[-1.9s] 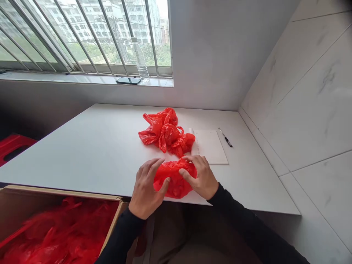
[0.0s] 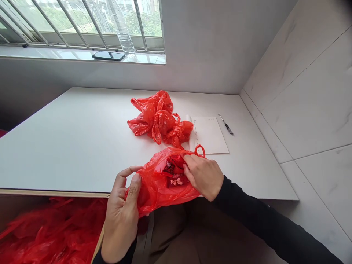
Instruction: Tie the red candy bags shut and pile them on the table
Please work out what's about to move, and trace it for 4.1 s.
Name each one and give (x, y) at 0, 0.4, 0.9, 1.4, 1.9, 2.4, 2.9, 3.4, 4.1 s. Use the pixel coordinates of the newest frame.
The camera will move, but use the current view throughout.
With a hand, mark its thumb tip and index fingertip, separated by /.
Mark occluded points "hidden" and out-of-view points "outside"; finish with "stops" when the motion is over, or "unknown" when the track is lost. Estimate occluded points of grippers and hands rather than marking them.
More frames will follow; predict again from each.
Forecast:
red plastic candy bag: (167, 180) (168, 176) (166, 180) (168, 181) (168, 181) (168, 182) (175, 176) (174, 174) (194, 190)
left hand: (139, 177)/(139, 166) (158, 180)/(151, 175) (146, 179)/(151, 172) (142, 181)/(146, 171) stops
right hand: (187, 166)/(184, 162) (187, 160)/(181, 155) (179, 173)/(170, 166) (178, 188)/(166, 179) (181, 187)/(169, 172) (186, 191)/(180, 186) (199, 169)/(197, 151) (193, 170)/(191, 169) (197, 172)/(175, 168)

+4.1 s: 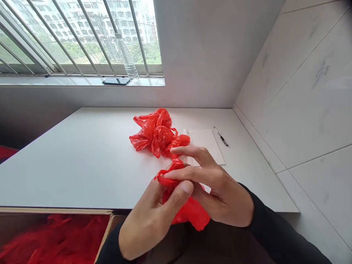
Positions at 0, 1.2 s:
left hand: (192, 186)/(191, 191) (166, 188)/(181, 171)
right hand: (187, 183)/(168, 178) (178, 179)/(173, 179)

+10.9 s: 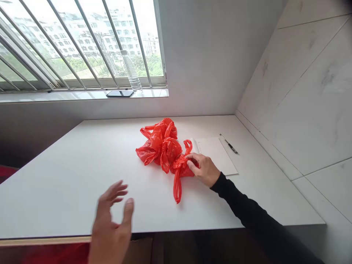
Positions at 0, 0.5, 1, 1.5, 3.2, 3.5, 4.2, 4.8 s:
red plastic candy bag: (184, 166) (202, 196) (208, 198) (219, 198) (207, 200) (213, 205) (215, 205) (209, 211)
right hand: (188, 162)/(184, 160) (218, 172)/(212, 165) (225, 186)/(221, 180) (224, 187)/(221, 186) (253, 168)/(252, 157) (245, 203)/(233, 202) (225, 193)/(220, 193) (223, 199)/(212, 191)

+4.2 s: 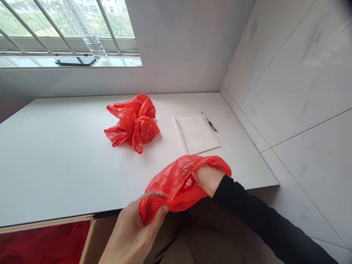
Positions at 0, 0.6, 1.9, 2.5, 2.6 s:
red plastic candy bag: (181, 183) (173, 190) (170, 187) (170, 178) (178, 182)
left hand: (171, 208)/(165, 204) (150, 170)/(156, 168) (154, 181)/(137, 155) (112, 165)/(131, 174) (110, 156)/(136, 168)
right hand: (194, 171)/(191, 171) (192, 177)/(183, 170) (202, 184)/(187, 181) (225, 160)/(220, 158) (244, 156)/(243, 155)

